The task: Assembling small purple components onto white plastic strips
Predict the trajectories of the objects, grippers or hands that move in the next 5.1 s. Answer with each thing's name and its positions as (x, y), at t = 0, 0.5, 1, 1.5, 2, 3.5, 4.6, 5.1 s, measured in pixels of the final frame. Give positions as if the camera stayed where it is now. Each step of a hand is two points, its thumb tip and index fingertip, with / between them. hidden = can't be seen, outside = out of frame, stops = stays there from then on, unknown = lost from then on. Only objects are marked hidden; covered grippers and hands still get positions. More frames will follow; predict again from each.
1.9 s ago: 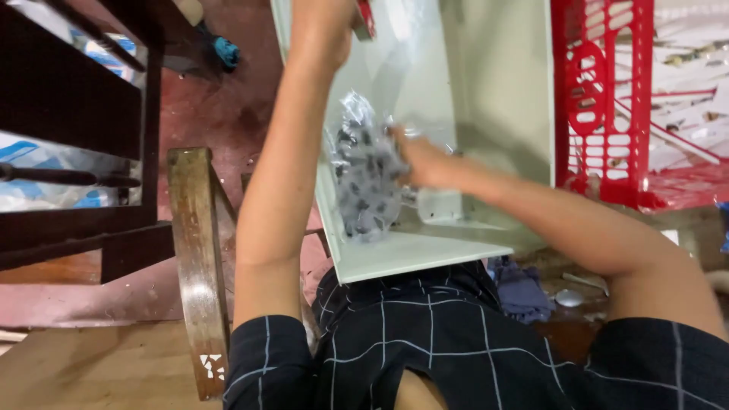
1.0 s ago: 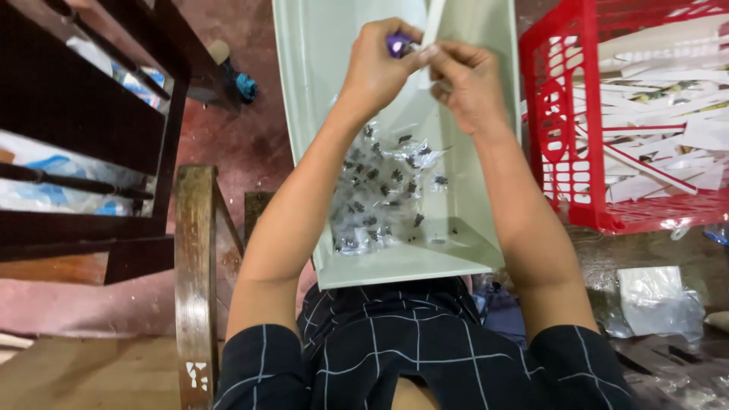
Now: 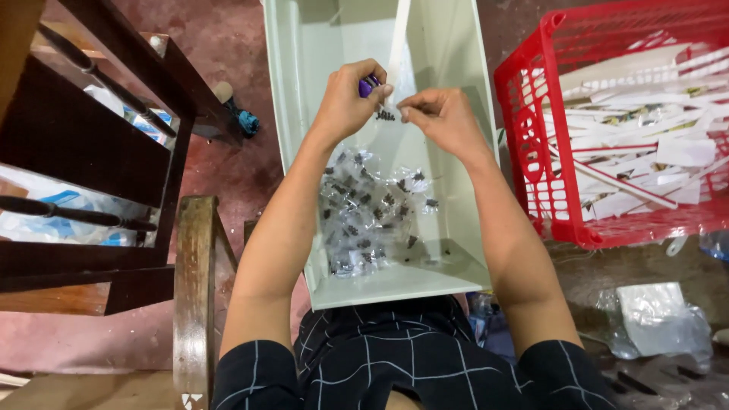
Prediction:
purple and metal stapler: (368, 85) (373, 83) (372, 82) (371, 80) (371, 79) (370, 77) (361, 96) (382, 75)
long white strip: (400, 43) (396, 52) (396, 51) (393, 49) (397, 52) (391, 56) (390, 50) (409, 33)
small clear packet of dark pieces: (386, 114) (397, 112) (394, 110) (394, 107) (394, 105) (397, 103) (407, 96) (437, 74)
left hand: (389, 89)/(382, 92) (399, 92)/(388, 85) (401, 88)/(389, 86) (399, 84)/(387, 80) (400, 82)/(388, 80) (406, 81)/(389, 79) (382, 81)/(372, 61) (404, 96)/(395, 61)
right hand: (401, 112)/(396, 108) (394, 105)/(396, 109) (397, 103)/(396, 105) (399, 100)/(398, 98) (403, 96)/(402, 95) (405, 89)/(402, 96) (412, 87)/(411, 81) (437, 71)/(435, 71)

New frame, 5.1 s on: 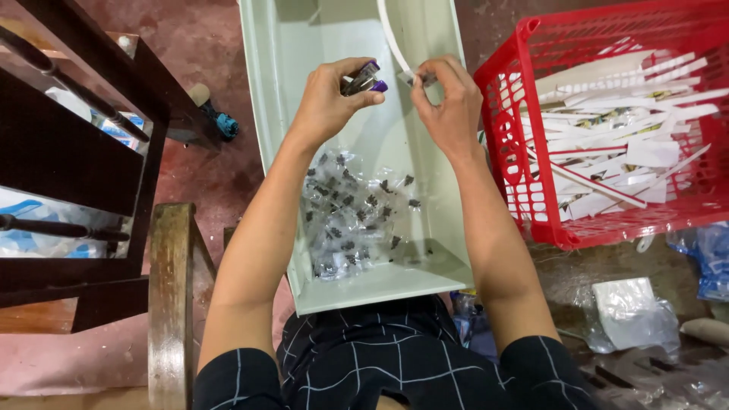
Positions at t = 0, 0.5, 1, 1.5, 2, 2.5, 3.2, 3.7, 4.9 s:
purple and metal stapler: (364, 80) (376, 85) (381, 84) (373, 84) (369, 92) (375, 110) (343, 75) (338, 72) (349, 75)
long white strip: (391, 39) (363, 55) (328, 159) (379, 176) (371, 172) (396, 85) (374, 58) (359, 39) (378, 45)
small clear packet of dark pieces: (419, 80) (417, 86) hidden hidden hidden (389, 128) (360, 112) (342, 118) hidden
small clear packet of dark pieces: hidden hidden hidden hidden hidden hidden hidden (379, 129) (373, 112)
left hand: (387, 101)/(377, 66) (398, 107)/(397, 82) (397, 103)/(393, 74) (389, 92)/(393, 71) (387, 102)/(391, 86) (383, 120)/(381, 109) (355, 78)/(336, 83) (353, 83)/(336, 94) (379, 84)/(365, 90)
right hand: (419, 76)/(418, 77) (404, 82)/(402, 81) (397, 86)/(397, 82) (399, 85)/(395, 79) (389, 99)/(390, 77) (396, 92)/(397, 95) (385, 195)/(387, 187) (388, 116)/(379, 110) (380, 105)/(381, 108)

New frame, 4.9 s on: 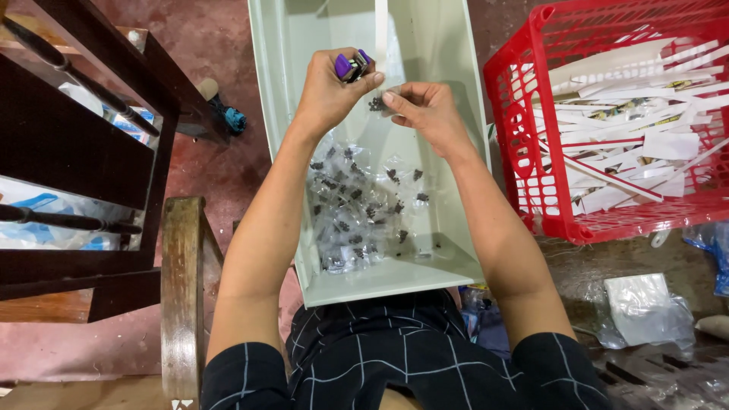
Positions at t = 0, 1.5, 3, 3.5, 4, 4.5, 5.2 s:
purple and metal stapler: (353, 66) (376, 89) (393, 75) (424, 93) (400, 106) (390, 99) (356, 98)
long white strip: (382, 34) (364, 56) (428, 118) stops
small clear packet of dark pieces: (377, 104) (403, 91) hidden hidden hidden hidden hidden
left hand: (383, 75)/(369, 81) (390, 109)/(386, 97) (389, 85)/(385, 84) (391, 102)/(409, 77) (395, 85)/(406, 102) (387, 77)/(397, 93) (352, 63)/(366, 72)
right hand: (385, 97)/(385, 100) (395, 94)/(393, 86) (388, 87)/(394, 61) (447, 54)/(448, 28) (421, 63)/(407, 44) (401, 95)/(390, 57) (507, 302)/(493, 300)

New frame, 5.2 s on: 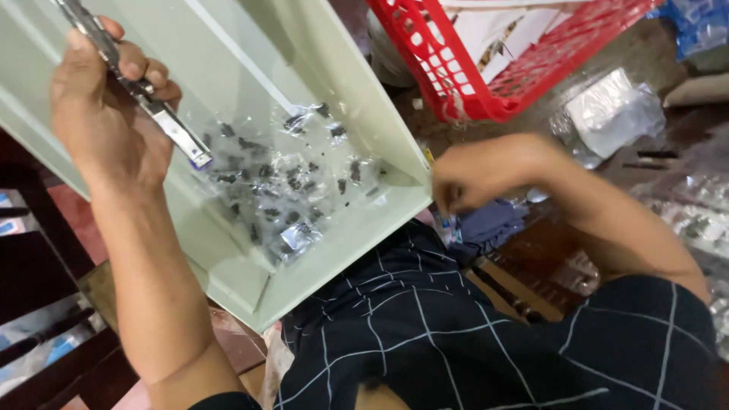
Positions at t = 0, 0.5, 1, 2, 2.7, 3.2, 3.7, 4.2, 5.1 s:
purple and metal stapler: (134, 82) (147, 74) (145, 83) (140, 88) (145, 90) (144, 89) (148, 91) (146, 100) (106, 150)
left hand: (79, 37)/(116, 35) (106, 34)/(143, 38) (102, 41)/(133, 43) (101, 48)/(138, 51) (107, 46)/(144, 54) (108, 45)/(144, 54) (111, 46)/(147, 56) (106, 54)/(147, 63) (63, 90)/(143, 97)
right hand: (456, 217)/(444, 218) (414, 166)/(430, 144) (446, 135)/(433, 116) (426, 146)/(433, 129) (427, 145)/(439, 118) (427, 139)/(434, 124) (430, 137)/(435, 128) (454, 155)/(448, 158) (130, 68)/(148, 77)

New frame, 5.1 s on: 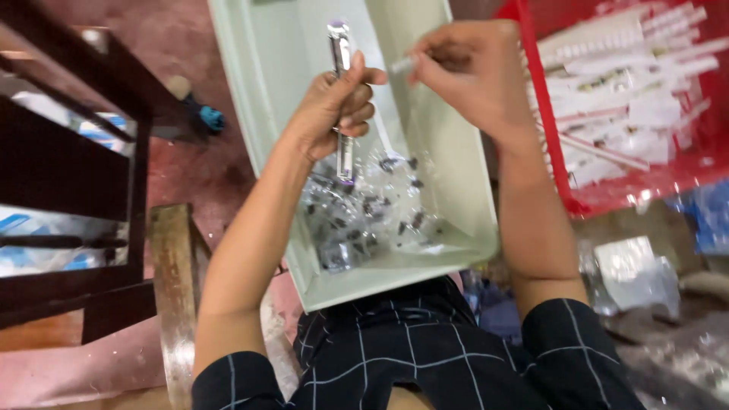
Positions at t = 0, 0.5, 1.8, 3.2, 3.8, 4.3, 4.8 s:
purple and metal stapler: (343, 102) (340, 97) (350, 123) (353, 114) (353, 112) (349, 115) (354, 107)
strip of metal staples: (401, 66) (373, 59) (369, 79) (364, 73) (362, 76) hidden hidden
left hand: (361, 58)/(382, 84) (363, 52)/(373, 75) (361, 47)/(385, 93) (353, 43)/(378, 86) (352, 42)/(363, 91) (341, 42)/(368, 76) (380, 73)/(380, 86)
right hand: (415, 62)/(415, 72) (378, 57)/(376, 55) (378, 86)/(369, 84) (385, 74)/(377, 65) (362, 87)/(363, 77) (379, 80)/(362, 71) (376, 68)/(367, 62)

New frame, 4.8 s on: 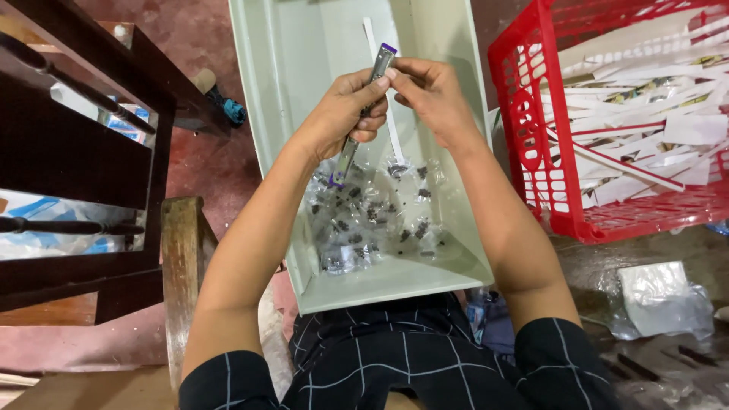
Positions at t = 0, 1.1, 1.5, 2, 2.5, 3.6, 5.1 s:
purple and metal stapler: (362, 114) (384, 73) (374, 78) (380, 74) (376, 77) (352, 77) (312, 13)
long white strip: (390, 114) (390, 114) (390, 114) (390, 114) (390, 114) (387, 79) outside
small clear packet of dark pieces: (398, 170) (398, 170) (398, 170) (398, 170) (398, 170) (377, 102) (353, 63)
left hand: (389, 80)/(389, 93) (406, 105)/(394, 98) (397, 85)/(371, 101) (407, 96)/(391, 82) (402, 95)/(381, 80) (373, 86)/(357, 96) (359, 17)/(338, 14)
right hand: (386, 74)/(378, 67) (398, 73)/(385, 79) (382, 92)/(392, 48) outside/(264, 390) unknown

